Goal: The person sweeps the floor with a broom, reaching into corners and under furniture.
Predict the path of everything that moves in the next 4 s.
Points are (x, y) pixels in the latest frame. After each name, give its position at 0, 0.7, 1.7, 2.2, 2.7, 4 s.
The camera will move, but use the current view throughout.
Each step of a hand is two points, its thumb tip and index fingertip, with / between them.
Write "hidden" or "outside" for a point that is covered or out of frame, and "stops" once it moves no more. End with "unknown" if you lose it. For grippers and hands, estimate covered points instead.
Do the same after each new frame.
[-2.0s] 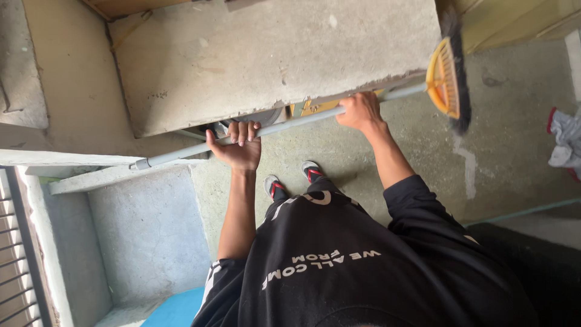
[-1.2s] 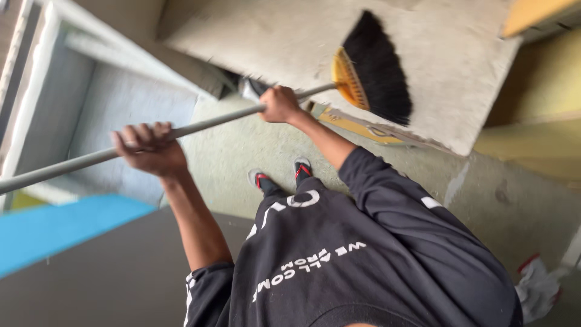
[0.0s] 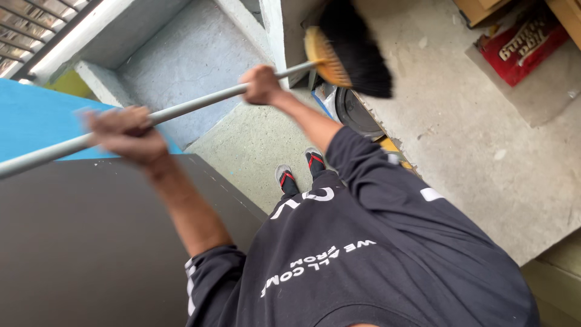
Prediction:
broom with gray handle, yellow head and black bristles: (231, 92) (236, 158) (324, 185) (203, 83) (299, 155) outside
left hand: (77, 128)/(116, 137) (114, 148)/(133, 168) (303, 148)/(301, 165) (230, 93)/(225, 105) (235, 105)/(242, 127) outside
right hand: (245, 85)/(255, 95) (252, 159)/(257, 159) (310, 168)/(320, 168) (202, 94)/(203, 94) (272, 148)/(277, 145) (424, 322)/(419, 323)

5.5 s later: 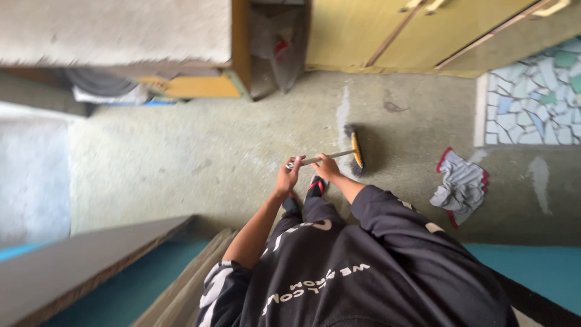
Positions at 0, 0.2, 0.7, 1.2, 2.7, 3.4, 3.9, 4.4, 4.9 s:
broom with gray handle, yellow head and black bristles: (327, 157) (281, 171) (217, 187) (322, 182) (416, 193) (302, 186) (399, 176) (421, 185) (397, 191)
left hand: (301, 159)/(305, 162) (257, 169)/(268, 177) (196, 177)/(204, 176) (277, 177)/(286, 185) (403, 178)/(399, 191) (271, 191)/(278, 203) (328, 158)/(325, 174) (400, 171)/(399, 183) (369, 183)/(370, 196)
right hand: (309, 160)/(315, 153) (264, 171)/(268, 163) (218, 194)/(215, 185) (306, 188)/(309, 186) (401, 188)/(404, 183) (285, 193)/(284, 187) (367, 176)/(369, 171) (404, 186)/(405, 177) (383, 194)/(380, 190)

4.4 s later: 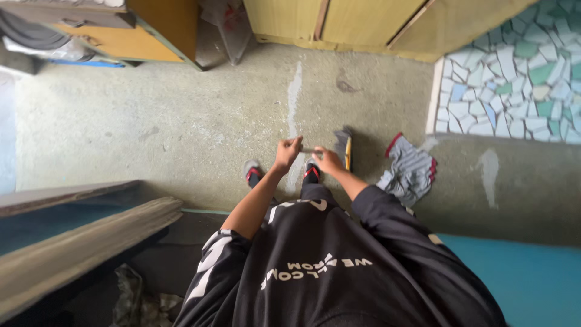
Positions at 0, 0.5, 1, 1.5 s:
broom with gray handle, yellow head and black bristles: (324, 153) (299, 157) (256, 150) (298, 149)
left hand: (301, 137)/(301, 150) (266, 146)/(269, 160) (236, 145)/(236, 162) (254, 126)/(255, 142)
right hand: (309, 154)/(313, 147) (287, 161)/(287, 158) (246, 156)/(246, 149) (281, 149)/(284, 146)

